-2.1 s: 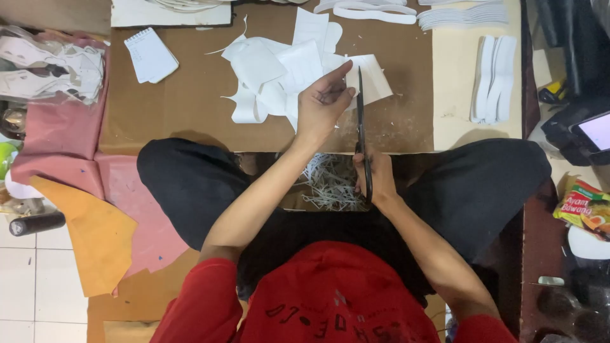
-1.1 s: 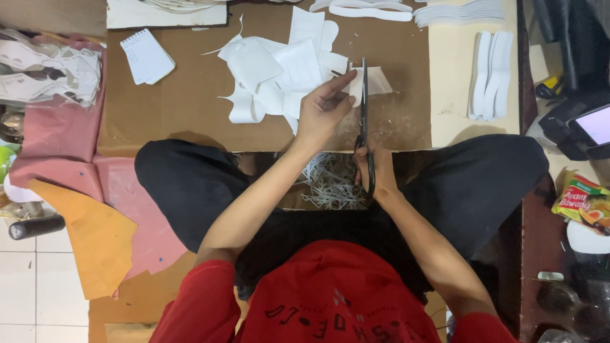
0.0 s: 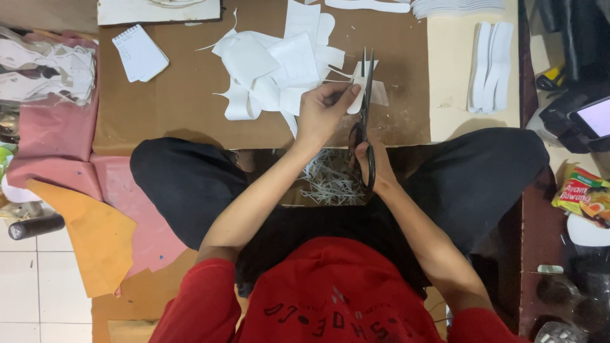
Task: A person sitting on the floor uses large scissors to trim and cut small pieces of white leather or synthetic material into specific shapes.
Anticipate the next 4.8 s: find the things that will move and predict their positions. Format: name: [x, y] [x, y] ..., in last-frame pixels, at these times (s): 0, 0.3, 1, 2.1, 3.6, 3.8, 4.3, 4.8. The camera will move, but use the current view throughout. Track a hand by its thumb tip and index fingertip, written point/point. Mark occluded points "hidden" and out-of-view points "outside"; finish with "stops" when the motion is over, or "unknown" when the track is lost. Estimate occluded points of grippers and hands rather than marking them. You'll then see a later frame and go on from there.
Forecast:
large black scissors: [365, 120] [366, 119] [362, 124] [362, 124] [400, 102] [405, 90] [415, 83] [387, 105]
small white leather tab: [358, 91] [359, 92] [349, 88] [342, 92] [365, 114] [373, 111] [398, 82] [398, 82]
small white leather piece: hidden hidden hidden hidden [359, 137] [359, 137] [355, 123] [355, 117]
left hand: [357, 90]/[354, 89] [356, 91]/[353, 90] [345, 84]/[347, 88] [351, 91]/[352, 90] [360, 126]/[357, 123] [363, 121]/[354, 111] [353, 127]/[340, 92] [353, 113]/[342, 107]
right hand: [363, 142]/[347, 142] [348, 136]/[353, 156] [361, 140]/[351, 160] [367, 143]/[348, 161] [372, 122]/[378, 123] [375, 111]/[383, 114] [384, 97]/[407, 95] [370, 114]/[377, 125]

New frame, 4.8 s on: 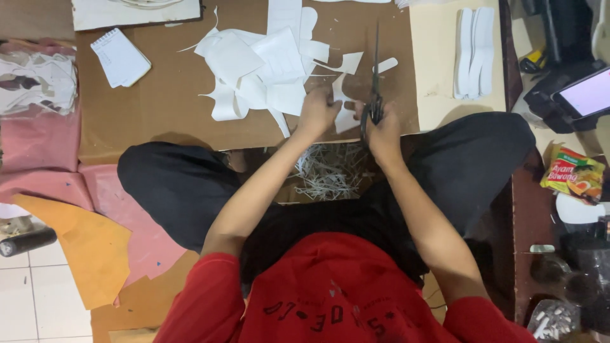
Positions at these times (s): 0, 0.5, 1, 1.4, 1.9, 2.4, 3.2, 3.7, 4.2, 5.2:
large black scissors: [375, 91] [338, 114] [346, 113] [347, 117] [400, 72] [328, 129] [341, 112] [341, 115] [344, 112] [346, 114]
small white leather piece: [344, 105] [316, 34] [324, 46] [294, 46] [350, 74] [290, 36] [329, 49] [328, 49] [331, 47] [332, 44]
left hand: [342, 102]/[331, 96] [301, 51]/[296, 44] [316, 61]/[315, 54] [301, 65]/[294, 68] [339, 97]/[336, 77] [288, 53]/[280, 26] [327, 78]/[325, 48] [326, 74]/[321, 45] [330, 74]/[326, 45] [332, 73]/[328, 42]
right hand: [358, 101]/[366, 112] [335, 137]/[334, 139] [347, 138]/[341, 142] [346, 142]/[345, 147] [355, 99]/[361, 97] [326, 153]/[321, 142] [342, 148]/[329, 134] [339, 148]/[329, 137] [343, 147]/[333, 140] [339, 144]/[338, 143]

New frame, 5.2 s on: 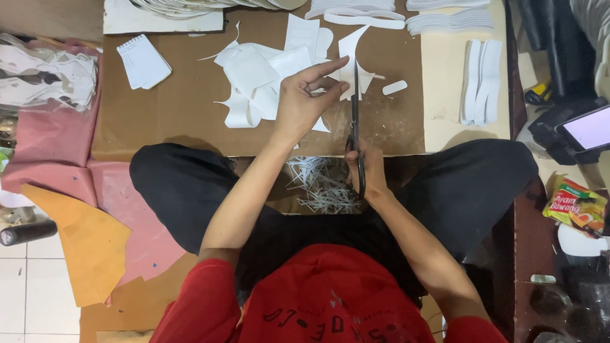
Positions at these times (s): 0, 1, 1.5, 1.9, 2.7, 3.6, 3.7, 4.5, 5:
small white leather piece: [350, 63] [359, 80] [356, 88] [355, 88] [351, 88] [341, 89] [339, 91] [330, 93] [338, 87]
left hand: [346, 90]/[345, 61] [354, 106]/[353, 80] [356, 93]/[354, 98] [354, 95]/[352, 97] [349, 91]/[350, 93] [344, 89]/[344, 95] [345, 93]/[344, 97] [341, 95]/[339, 95] [349, 92]/[350, 95]
right hand: [349, 156]/[346, 156] [362, 148]/[351, 152] [357, 157]/[343, 156] [348, 160]/[337, 158] [361, 157]/[348, 158] [356, 162]/[346, 164] stops

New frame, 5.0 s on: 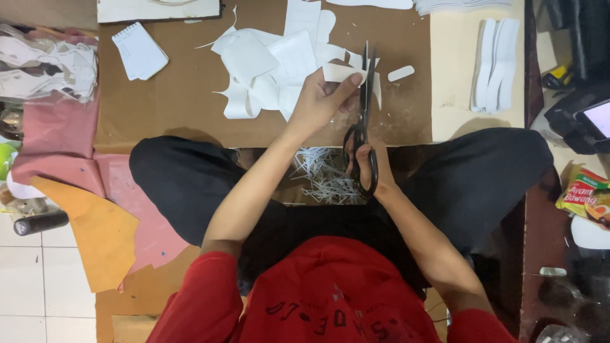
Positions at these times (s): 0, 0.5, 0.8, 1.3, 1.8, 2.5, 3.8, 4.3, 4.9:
large black scissors: [364, 117] [366, 116] [364, 117] [364, 117] [366, 120] [366, 119] [375, 114] stops
small white leather piece: [344, 74] [346, 73] [347, 61] [351, 57] [356, 57] [360, 57] [370, 70] [376, 87] [367, 82]
left hand: [357, 80]/[357, 83] [355, 88]/[351, 90] [349, 78]/[345, 86] [355, 84]/[347, 64] [357, 84]/[351, 59] [361, 82]/[352, 60] [372, 94]/[365, 68] [372, 109]/[372, 84] [358, 97]/[360, 72]
right hand: [361, 149]/[348, 151] [366, 149]/[348, 145] [363, 150]/[350, 151] [360, 149]/[350, 151] [361, 151]/[352, 150] [363, 150]/[352, 154] [370, 145]/[360, 146] [371, 148]/[357, 144] [372, 142]/[351, 142]

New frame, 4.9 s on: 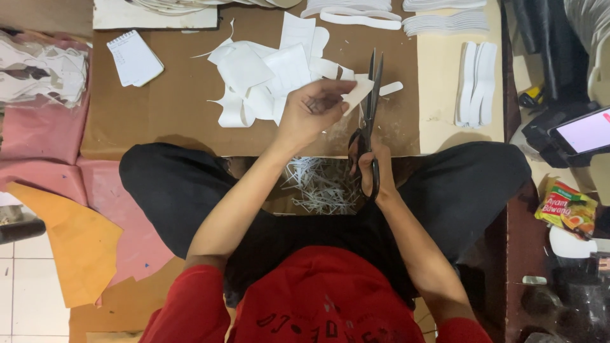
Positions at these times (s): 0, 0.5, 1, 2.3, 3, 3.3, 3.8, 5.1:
large black scissors: [369, 126] [362, 127] [359, 129] [355, 132] [355, 133] [354, 133] [353, 137] [455, 109]
small white leather piece: [357, 94] [348, 94] [340, 94] [333, 90] [335, 80] [334, 79] [331, 83] [400, 88]
left hand: [349, 108]/[351, 84] [356, 102]/[349, 103] [351, 99]/[347, 97] [348, 97]/[345, 100] [340, 89]/[336, 97] [339, 87]/[336, 96] [333, 92]/[327, 96] [390, 95]/[389, 83]
right hand: [363, 152]/[342, 152] [341, 156]/[337, 168] [366, 148]/[355, 164] [344, 162]/[339, 165] [354, 162]/[342, 165] [354, 161]/[342, 167] [353, 168]/[349, 174] [430, 109]/[420, 122]

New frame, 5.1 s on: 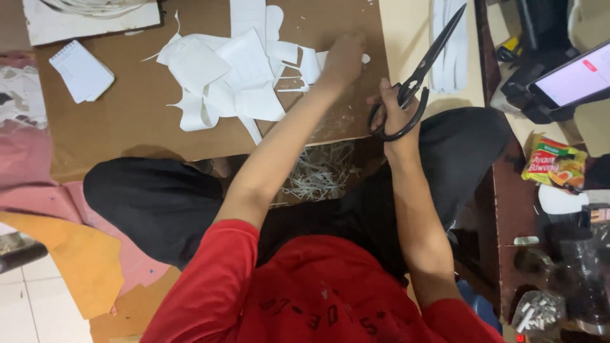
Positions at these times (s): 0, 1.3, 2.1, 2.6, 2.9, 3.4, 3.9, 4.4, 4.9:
large black scissors: [416, 81] [396, 88] [397, 88] [396, 85] [393, 85] [390, 86] [384, 87] [330, 95] [342, 91]
small white leather piece: [365, 58] [332, 41] stops
bunch of white leather offcuts: [310, 69] [312, 94] [344, 86] [349, 83] [327, 165] hidden hidden hidden hidden
large white leather sheet: [197, 63] [197, 63] [197, 63] [197, 63] [197, 63] [193, 50] [180, 33] [207, 41] [251, 36]
left hand: [361, 64]/[359, 51] [323, 90]/[315, 71] [349, 106]/[348, 93] [339, 74]/[336, 63] [324, 154]/[329, 152] [194, 71]/[190, 63] [141, 33]/[156, 20] [163, 35]/[179, 19] [154, 32]/[175, 15]
right hand: [388, 84]/[381, 100] [373, 89]/[370, 103] [374, 91]/[367, 97] [370, 91]/[369, 101] [369, 91]/[368, 98] [365, 95]/[363, 99] [360, 96]/[361, 102] [324, 117]/[329, 123] [332, 106]/[331, 119]

